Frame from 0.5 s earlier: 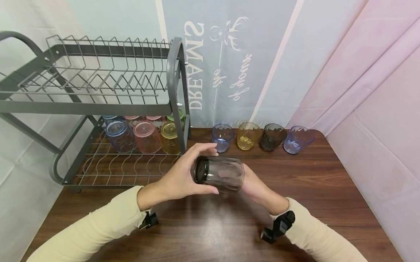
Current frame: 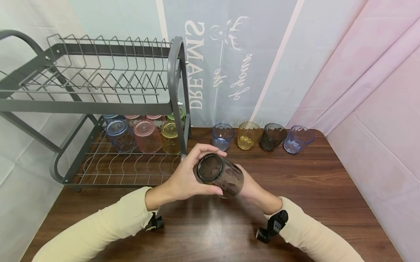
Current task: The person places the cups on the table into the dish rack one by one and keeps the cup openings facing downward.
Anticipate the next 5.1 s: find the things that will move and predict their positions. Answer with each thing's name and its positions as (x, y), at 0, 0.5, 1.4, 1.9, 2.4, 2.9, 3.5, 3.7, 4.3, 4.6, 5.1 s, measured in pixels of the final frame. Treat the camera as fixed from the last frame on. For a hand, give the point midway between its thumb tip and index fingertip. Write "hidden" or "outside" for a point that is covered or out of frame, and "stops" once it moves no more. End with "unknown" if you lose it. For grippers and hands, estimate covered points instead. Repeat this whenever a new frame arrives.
smoky gray translucent cup: (220, 175) (220, 175) (208, 171) (192, 171) (159, 170) (115, 152) (81, 137) (74, 135) (81, 133) (85, 133) (91, 136)
left hand: (223, 173) (226, 169) (218, 165) (202, 164) (167, 161) (118, 139) (77, 123) (69, 121) (80, 121) (81, 121) (86, 127)

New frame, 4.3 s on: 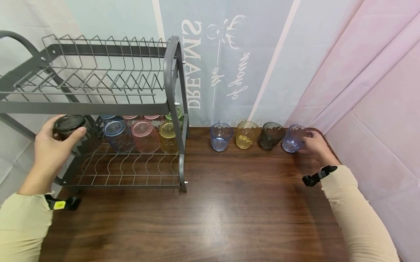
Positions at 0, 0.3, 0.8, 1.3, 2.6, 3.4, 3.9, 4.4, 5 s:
smoky gray translucent cup: (78, 134) (82, 134) (88, 138) stops
left hand: (77, 122) (78, 122) (84, 128) (84, 128) (88, 128) (83, 129) (102, 138) (121, 147) (155, 164)

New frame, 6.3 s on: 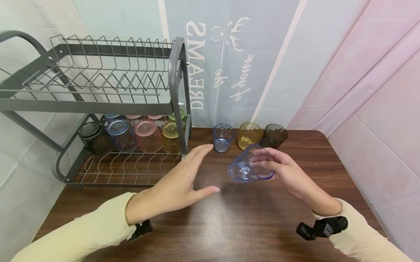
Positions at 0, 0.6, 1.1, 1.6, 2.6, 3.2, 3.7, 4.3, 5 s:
blue translucent cup: (251, 164) (235, 170) (234, 175) (234, 175) (229, 172) (230, 176) (229, 181) (226, 180) (217, 180)
left hand: (219, 167) (234, 172) (237, 175) (235, 178) (232, 176) (234, 179) (236, 180) (230, 181) (228, 180)
right hand: (260, 159) (245, 166) (241, 170) (241, 168) (240, 168) (232, 180) (236, 177) (251, 165) (276, 139)

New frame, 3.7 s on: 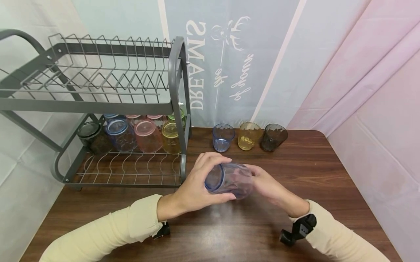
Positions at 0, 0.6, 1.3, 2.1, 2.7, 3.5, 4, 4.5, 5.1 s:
blue translucent cup: (229, 180) (226, 180) (218, 179) (192, 176) (164, 174) (154, 156) (161, 158) (167, 160) (169, 161)
left hand: (237, 180) (230, 181) (228, 180) (200, 174) (172, 170) (161, 150) (168, 154) (174, 157) (176, 158)
right hand: (236, 177) (251, 165) (276, 139) (296, 126) (295, 129) (285, 133) stops

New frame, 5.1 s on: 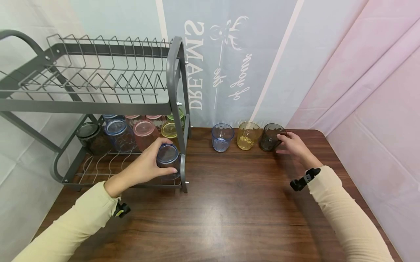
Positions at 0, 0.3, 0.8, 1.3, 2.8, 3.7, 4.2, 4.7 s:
smoky gray translucent cup: (272, 138) (272, 138) (273, 137) (272, 138) (277, 141) (274, 142) (262, 146) (246, 157)
left hand: (175, 158) (175, 157) (175, 157) (175, 156) (160, 157) (160, 159) (188, 169) (218, 171)
right hand: (284, 133) (285, 134) (283, 133) (283, 135) (289, 139) (285, 138) (270, 142) (253, 152)

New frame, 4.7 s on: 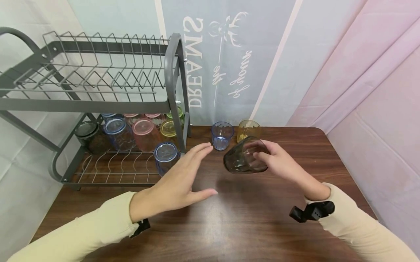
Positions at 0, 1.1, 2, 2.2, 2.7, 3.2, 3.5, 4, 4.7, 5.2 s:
smoky gray translucent cup: (246, 156) (227, 164) (224, 169) (224, 170) (226, 170) (223, 171) (223, 172) (220, 174) (215, 176) (212, 175)
left hand: (218, 170) (229, 166) (228, 169) (227, 170) (226, 169) (228, 171) (228, 170) (225, 173) (227, 178) (222, 176)
right hand: (253, 151) (230, 159) (238, 164) (238, 166) (230, 172) (227, 171) (236, 167) (249, 150) (269, 126) (267, 122)

